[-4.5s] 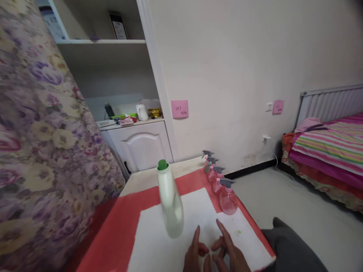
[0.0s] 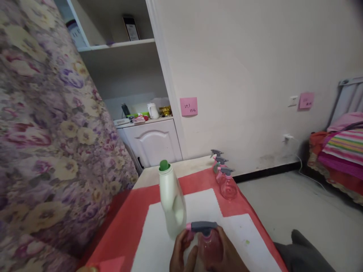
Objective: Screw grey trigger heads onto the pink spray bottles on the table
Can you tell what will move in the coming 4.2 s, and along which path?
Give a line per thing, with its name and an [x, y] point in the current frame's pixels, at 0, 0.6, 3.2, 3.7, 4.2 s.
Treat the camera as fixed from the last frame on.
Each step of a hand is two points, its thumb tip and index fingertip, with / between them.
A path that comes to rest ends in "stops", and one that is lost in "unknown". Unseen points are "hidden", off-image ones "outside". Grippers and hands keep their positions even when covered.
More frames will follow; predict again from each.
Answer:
pink translucent spray bottle: [210, 249] [211, 246] [210, 256] [210, 254] [211, 258]
grey trigger head with pink nozzle: [202, 226] [200, 222] hidden [202, 231] [201, 236]
left hand: [193, 243]/[188, 230] [207, 231]/[197, 227] unknown
right hand: [213, 266]/[210, 226] [207, 266]/[209, 225] [205, 257]/[202, 241] [201, 258]/[200, 238] [199, 254]/[196, 240]

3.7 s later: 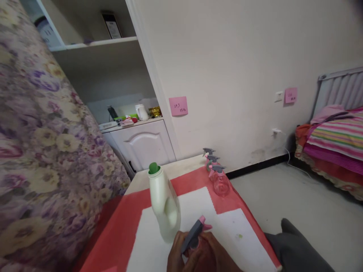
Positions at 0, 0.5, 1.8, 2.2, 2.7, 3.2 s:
pink translucent spray bottle: [203, 255] [203, 260] [203, 262] [203, 263] [202, 263] [205, 261]
grey trigger head with pink nozzle: [193, 233] [193, 238] [195, 237] [193, 237] [186, 232] [192, 240]
left hand: [202, 247]/[200, 237] [203, 250]/[197, 243] [203, 254]/[202, 238] [202, 254]/[200, 236] [197, 245]/[191, 239] [198, 255]/[197, 246]
right hand: [194, 261]/[193, 240] [192, 258]/[189, 242] [197, 269]/[192, 243] outside/[194, 244] outside/[196, 241] outside/[197, 241]

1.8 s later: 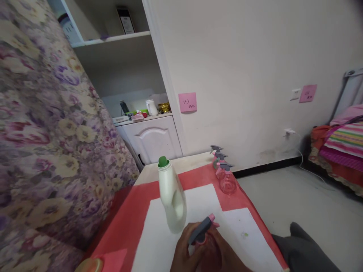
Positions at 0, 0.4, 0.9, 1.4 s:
grey trigger head with pink nozzle: [202, 228] [200, 228] [193, 223] [199, 231]
left hand: [210, 245]/[208, 230] [208, 244]/[207, 228] [204, 236]/[198, 230] [205, 244]/[204, 236]
right hand: [203, 258]/[198, 233] outside/[200, 234] outside/[202, 233] outside/[203, 232]

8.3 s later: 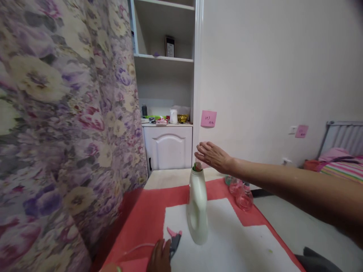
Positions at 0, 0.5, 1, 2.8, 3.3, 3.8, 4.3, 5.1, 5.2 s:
pink translucent spray bottle: [203, 161] [207, 161] [233, 224] [231, 262] [239, 261] [238, 261] [235, 265] stops
grey trigger head with pink nozzle: [174, 243] [173, 243] [173, 243] hidden [241, 239] [233, 232] [231, 233] [231, 237] [232, 236]
right hand: [206, 158]/[197, 155] [215, 159]/[201, 154] [232, 235]/[231, 210] outside/[231, 241] [235, 258]/[230, 244] [236, 269]/[230, 243] outside/[231, 243] outside/[231, 243] outside/[231, 243]

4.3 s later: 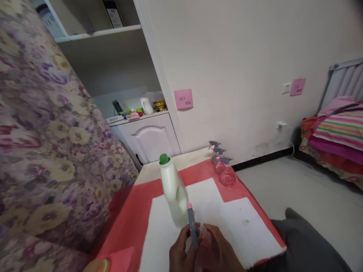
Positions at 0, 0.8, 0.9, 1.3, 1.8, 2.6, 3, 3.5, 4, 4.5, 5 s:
pink translucent spray bottle: [206, 246] [208, 247] [208, 247] [208, 248] [208, 248] [207, 249] [207, 250] [208, 249] [206, 260] [201, 260] [201, 260]
grey trigger head with pink nozzle: [192, 225] [193, 229] [194, 227] [194, 227] [194, 227] [196, 227] [198, 230] [197, 226] [197, 226] [196, 222] [196, 220]
left hand: [200, 236]/[198, 228] [201, 238]/[198, 231] [200, 237]/[198, 231] [200, 238]/[198, 228] [199, 237]/[200, 228] [203, 238]/[203, 225] [202, 240]/[204, 230] [202, 238]/[202, 222] [204, 235]/[200, 231] [188, 235]/[191, 225] [198, 224]/[194, 232]
right hand: [203, 271]/[204, 227] [204, 269]/[203, 227] [205, 269]/[203, 227] [204, 269]/[203, 227] [206, 268]/[203, 227] [210, 268]/[204, 228] [210, 269]/[204, 229] [208, 270]/[205, 227] [203, 244]/[198, 232] [198, 238]/[195, 235] [198, 234]/[199, 234]

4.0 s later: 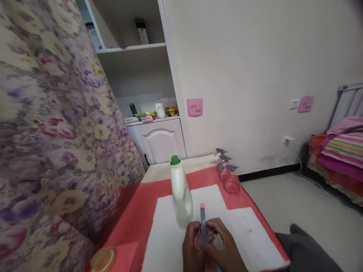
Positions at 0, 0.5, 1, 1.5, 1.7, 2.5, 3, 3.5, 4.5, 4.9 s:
pink translucent spray bottle: [210, 257] [206, 255] [206, 256] [206, 256] [206, 256] [206, 250] [208, 252] stops
grey trigger head with pink nozzle: [203, 224] [202, 220] [202, 218] [202, 218] [202, 218] [201, 217] stops
left hand: [209, 233]/[205, 229] [195, 231]/[198, 223] [204, 222]/[200, 229] [204, 222]/[200, 231] [204, 220]/[200, 230] [204, 220]/[199, 229] [205, 221]/[200, 228] stops
right hand: [208, 242]/[203, 230] [203, 235]/[200, 232] [203, 233]/[204, 233] [203, 231]/[205, 231] [201, 231]/[203, 233] [203, 231]/[201, 229] [204, 228]/[204, 229] stops

